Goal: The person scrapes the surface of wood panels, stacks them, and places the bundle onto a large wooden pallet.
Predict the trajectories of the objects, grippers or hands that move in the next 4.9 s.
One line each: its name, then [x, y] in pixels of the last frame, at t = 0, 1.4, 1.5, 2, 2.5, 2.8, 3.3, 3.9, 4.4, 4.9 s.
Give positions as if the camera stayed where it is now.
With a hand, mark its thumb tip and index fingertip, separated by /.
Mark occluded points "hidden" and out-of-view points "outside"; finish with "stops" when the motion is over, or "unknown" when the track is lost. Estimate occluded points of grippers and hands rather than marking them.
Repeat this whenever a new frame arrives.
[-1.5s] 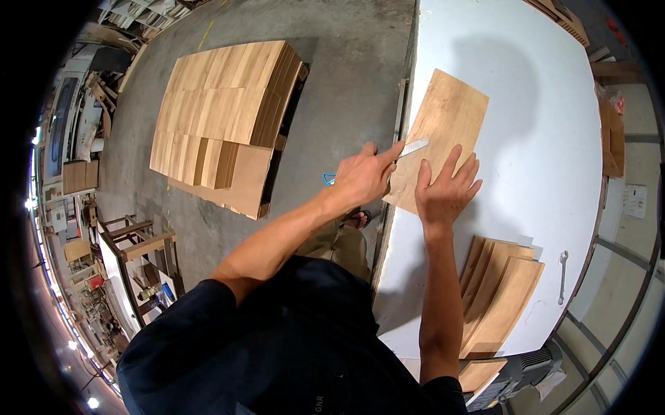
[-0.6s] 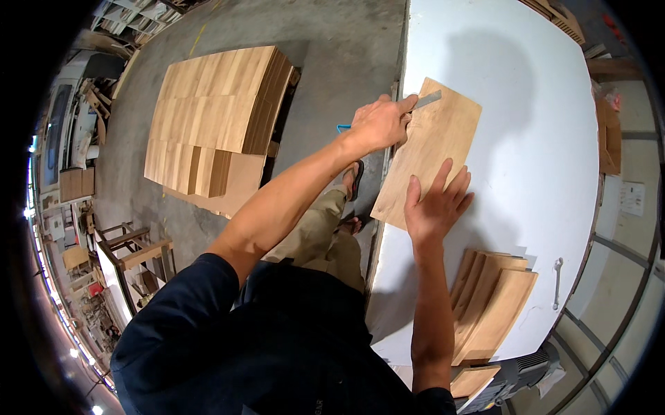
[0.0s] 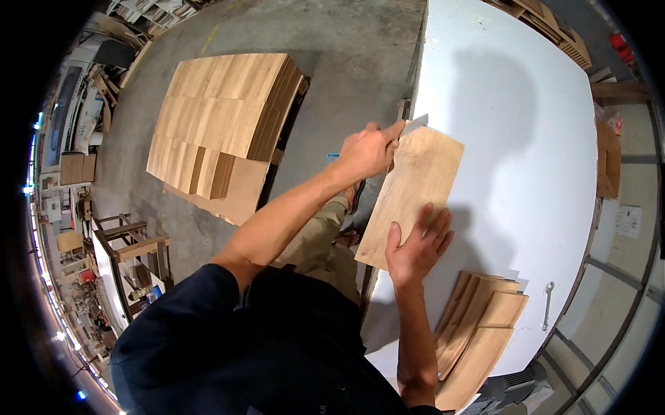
blue utility knife: [379, 139] [371, 161] [370, 160] [373, 156] [373, 154] [378, 139] [375, 143] [351, 178] [373, 114] [372, 107]
left hand: [395, 144]/[401, 124] [389, 165]/[397, 146] [389, 165]/[397, 144] [393, 160]/[398, 141] [392, 159]/[398, 140] [396, 144]/[403, 126] [395, 148]/[399, 128] [371, 182]/[391, 162] [391, 119]/[416, 110] [393, 117]/[417, 107]
right hand: [396, 225]/[431, 205] [398, 224]/[432, 207] [398, 224]/[432, 207] [397, 224]/[433, 207] [396, 224]/[432, 207] [396, 224]/[433, 206] [397, 224]/[432, 206] [406, 227]/[432, 208] [417, 231]/[433, 208] [416, 234]/[432, 211]

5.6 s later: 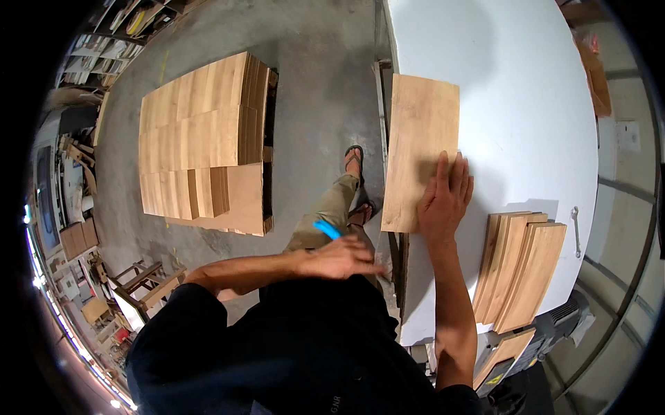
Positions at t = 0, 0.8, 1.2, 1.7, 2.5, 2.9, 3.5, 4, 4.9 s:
blue utility knife: [351, 252] [349, 248] [367, 48] [458, 4] [458, 4] [441, 12] [374, 159] [363, 103] [440, 32]
light wood panel: [422, 153] [422, 155] [424, 159] [422, 152] [470, 225] [438, 186] [430, 173] [431, 174] [524, 262]
left hand: [359, 266]/[387, 268] [360, 264]/[391, 258] [387, 53]/[411, 43] [403, 108]/[401, 78] [438, 140]/[452, 148] [433, 24]/[444, 14] [380, 165]/[408, 143] [374, 117]/[402, 95] [518, 188]/[523, 196]
right hand: [435, 182]/[444, 155] [437, 184]/[447, 158] [434, 189]/[446, 164] [381, 188]/[431, 161] [423, 264]/[471, 246] [405, 223]/[444, 201] [397, 204]/[438, 178] [398, 205]/[439, 179] [477, 287]/[524, 277]

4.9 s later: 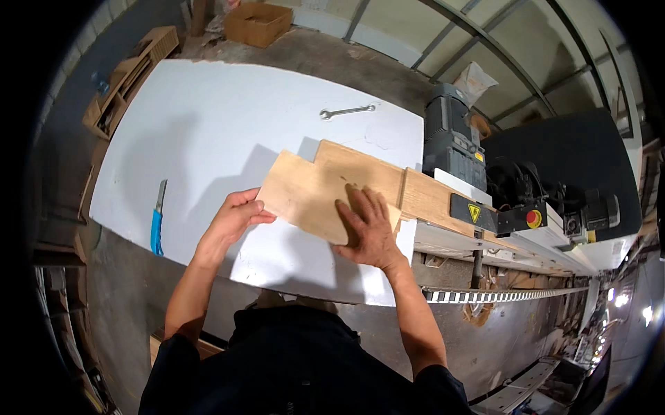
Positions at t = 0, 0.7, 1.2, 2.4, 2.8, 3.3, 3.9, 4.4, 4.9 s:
light wood panel: [327, 202] [358, 178] [351, 182] [306, 257] hidden hidden hidden hidden hidden
stack of wood panels: [359, 176] [359, 176] [359, 176] [318, 247] [308, 238] [306, 240] [309, 240] [310, 238] [264, 315]
left hand: [261, 205]/[274, 194] [298, 178]/[303, 173] [316, 159]/[305, 165] [274, 234]/[273, 210] [262, 244]/[256, 192] [266, 246]/[254, 186] [262, 253]/[255, 191] [260, 261]/[252, 193] [273, 336]/[225, 286]
right hand: [339, 250]/[339, 207] [421, 217]/[414, 221] [404, 211]/[394, 210] [352, 275]/[369, 256] [343, 278]/[386, 239] [383, 276]/[387, 236] [363, 281]/[384, 241] [339, 286]/[382, 243] [362, 296]/[360, 259]

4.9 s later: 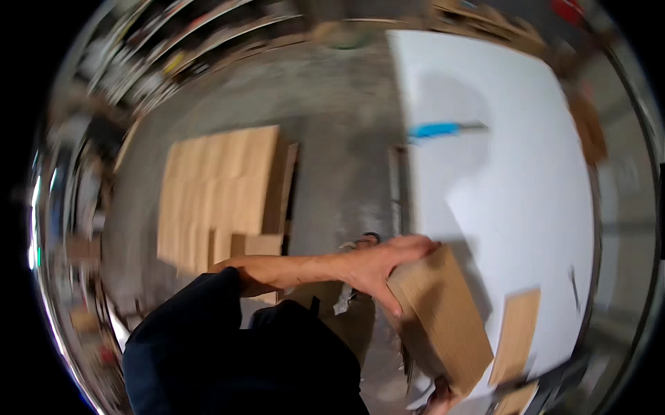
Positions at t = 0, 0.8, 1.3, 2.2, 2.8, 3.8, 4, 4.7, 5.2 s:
stack of wood panels: [442, 316] [255, 311] [233, 276] [253, 266] [254, 259] [251, 255] [251, 255] hidden hidden
light wood panel: [516, 400] [516, 400] [516, 400] [516, 400] [516, 400] [516, 400] [516, 400] [516, 400] [535, 343]
left hand: [394, 318]/[436, 246] [249, 329]/[250, 319] [234, 295]/[240, 294] [254, 282]/[259, 283] [256, 275]/[259, 276] [246, 316]/[248, 320] [246, 308]/[246, 311] [382, 319]/[389, 307] [502, 307]/[525, 291]
right hand: [440, 378]/[472, 362] [273, 294]/[281, 275] [238, 256]/[246, 248] [261, 246]/[266, 232] [261, 235]/[275, 237] [345, 376]/[345, 375] [336, 381]/[341, 380] [482, 363]/[497, 371] [495, 356]/[502, 371]

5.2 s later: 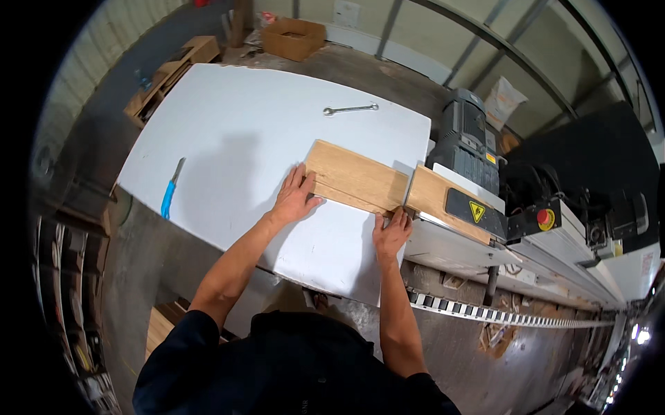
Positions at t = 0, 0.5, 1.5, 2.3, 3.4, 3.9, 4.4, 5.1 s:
light wood panel: [447, 204] [445, 206] [357, 169] [338, 185] [341, 191] [340, 190] [348, 190] [308, 219]
left hand: [317, 199]/[311, 174] [345, 211]/[345, 193] [289, 203]/[298, 187] [265, 192]/[273, 180] [295, 169]/[301, 167] [295, 174]/[301, 170] [308, 180]/[313, 171] [266, 204]/[263, 199]
right hand: [378, 214]/[402, 208] [421, 216]/[413, 217] [418, 181]/[424, 171] [415, 161]/[420, 147] [388, 209]/[400, 203] [384, 211]/[400, 207] [391, 210]/[398, 207] [361, 233]/[375, 225]

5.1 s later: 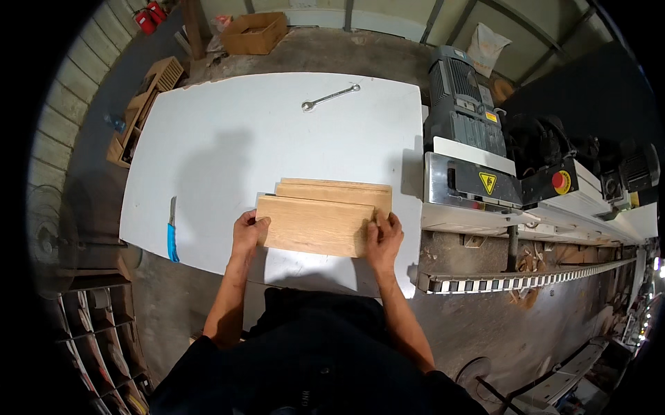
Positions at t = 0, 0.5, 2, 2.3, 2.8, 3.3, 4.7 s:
light wood panel: [315, 227] [314, 224] [316, 222] [332, 211] [330, 216] [328, 216] [388, 208]
light wood panel: [332, 197] [335, 194] [330, 196] [334, 188] [334, 194] [330, 195] [306, 215]
left hand: [269, 218]/[265, 212] [274, 220]/[268, 214] [275, 217]/[270, 212] [287, 207]/[285, 205] [284, 213]/[282, 215] [283, 215]/[282, 219] [343, 214]/[344, 207]
right hand: [373, 225]/[385, 213] [393, 193]/[397, 202] [401, 191]/[404, 193] [384, 205]/[385, 203] [380, 206]/[386, 202] [380, 207]/[384, 205] [357, 244]/[356, 243]

